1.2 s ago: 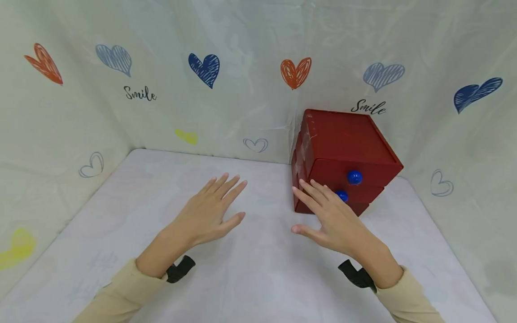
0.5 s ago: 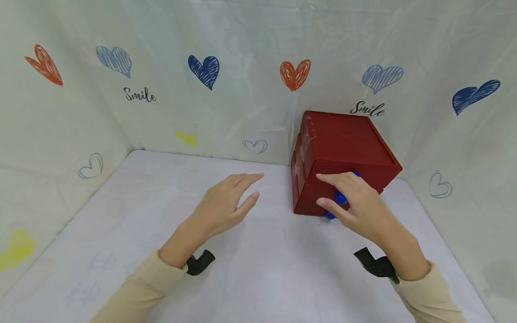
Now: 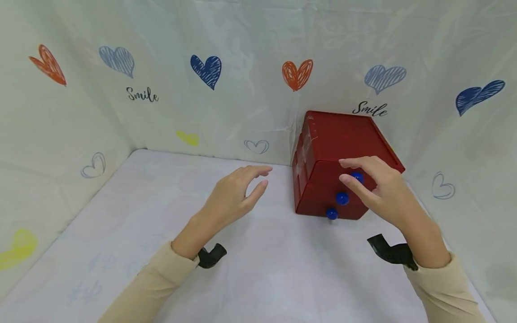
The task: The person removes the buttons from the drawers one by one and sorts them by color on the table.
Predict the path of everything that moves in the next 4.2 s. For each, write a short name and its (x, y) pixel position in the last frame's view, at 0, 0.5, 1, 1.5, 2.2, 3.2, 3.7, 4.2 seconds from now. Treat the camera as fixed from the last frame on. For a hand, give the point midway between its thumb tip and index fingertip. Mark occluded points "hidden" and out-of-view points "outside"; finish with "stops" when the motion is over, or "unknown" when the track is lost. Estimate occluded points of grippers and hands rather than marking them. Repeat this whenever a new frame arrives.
red drawer with blue knob: (354, 172) (354, 172) (354, 172) (354, 172) (357, 174) (360, 180) (365, 188) (366, 198)
left hand: (266, 177) (276, 174) (302, 179) (331, 185) (357, 181) (363, 189) (368, 203) (370, 214)
right hand: (341, 173) (367, 159) (390, 146) (386, 137) (384, 141) stops

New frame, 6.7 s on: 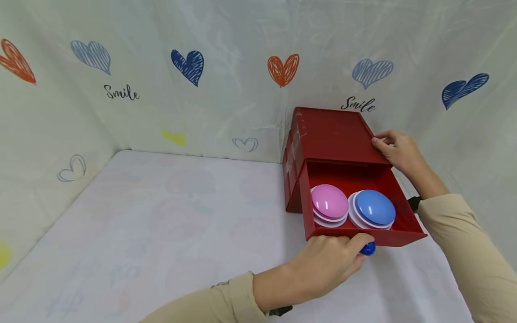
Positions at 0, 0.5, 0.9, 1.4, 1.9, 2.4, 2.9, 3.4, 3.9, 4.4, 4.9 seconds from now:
pink button with white base: (330, 205) (330, 205) (330, 205) (330, 205) (333, 209) (332, 208) (334, 208) (334, 210) (336, 209) (339, 205) (342, 188)
left hand: (369, 257) (366, 261) (368, 254) (349, 209) (338, 213) (336, 211) (336, 214) (336, 216) (338, 213) (343, 210) (348, 196)

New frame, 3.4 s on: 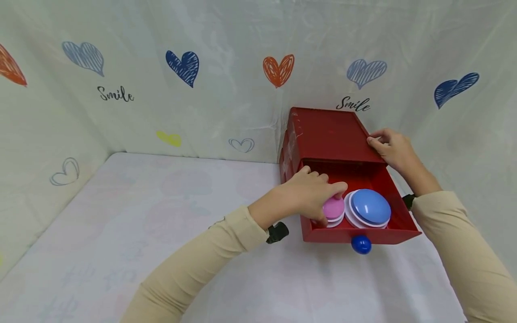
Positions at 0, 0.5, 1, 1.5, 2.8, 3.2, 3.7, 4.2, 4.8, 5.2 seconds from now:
pink button with white base: (331, 209) (332, 208) (336, 204) (338, 187) (250, 181) (240, 183) (241, 189) (238, 189) (238, 192) (241, 195)
left hand: (333, 215) (335, 212) (340, 208) (344, 195) (253, 186) (244, 186) (244, 191) (242, 192) (242, 194) (245, 198)

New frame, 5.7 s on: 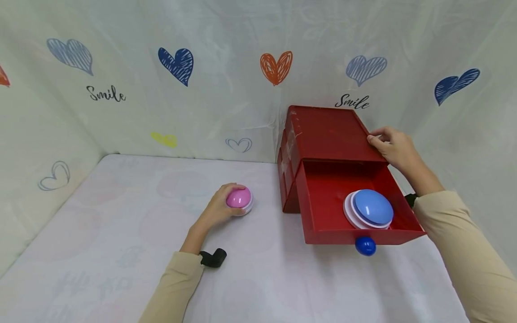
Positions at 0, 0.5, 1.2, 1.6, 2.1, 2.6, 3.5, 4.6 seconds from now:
left hand: (241, 200) (240, 201) (236, 200) (239, 191) (271, 185) (328, 193) (372, 214) (377, 224)

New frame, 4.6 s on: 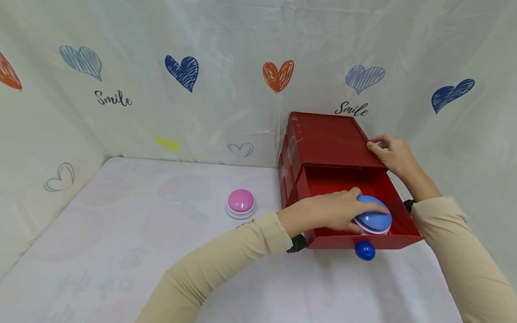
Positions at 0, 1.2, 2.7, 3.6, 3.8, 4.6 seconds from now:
blue button with white base: (372, 215) (369, 217) (289, 173) (236, 179) (225, 182) (203, 189)
left hand: (375, 227) (373, 229) (293, 179) (237, 185) (227, 187) (203, 191)

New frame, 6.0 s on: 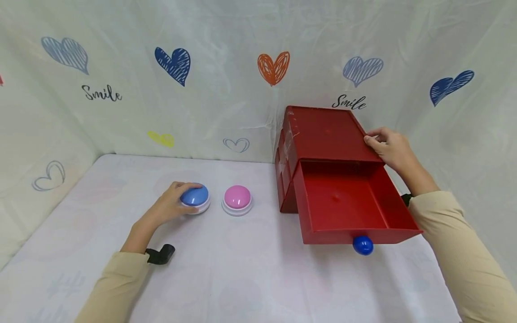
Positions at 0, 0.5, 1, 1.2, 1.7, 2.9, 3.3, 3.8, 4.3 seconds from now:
left hand: (195, 199) (193, 200) (192, 201) (192, 201) (191, 201) (267, 233) (309, 259) (343, 260) (357, 257)

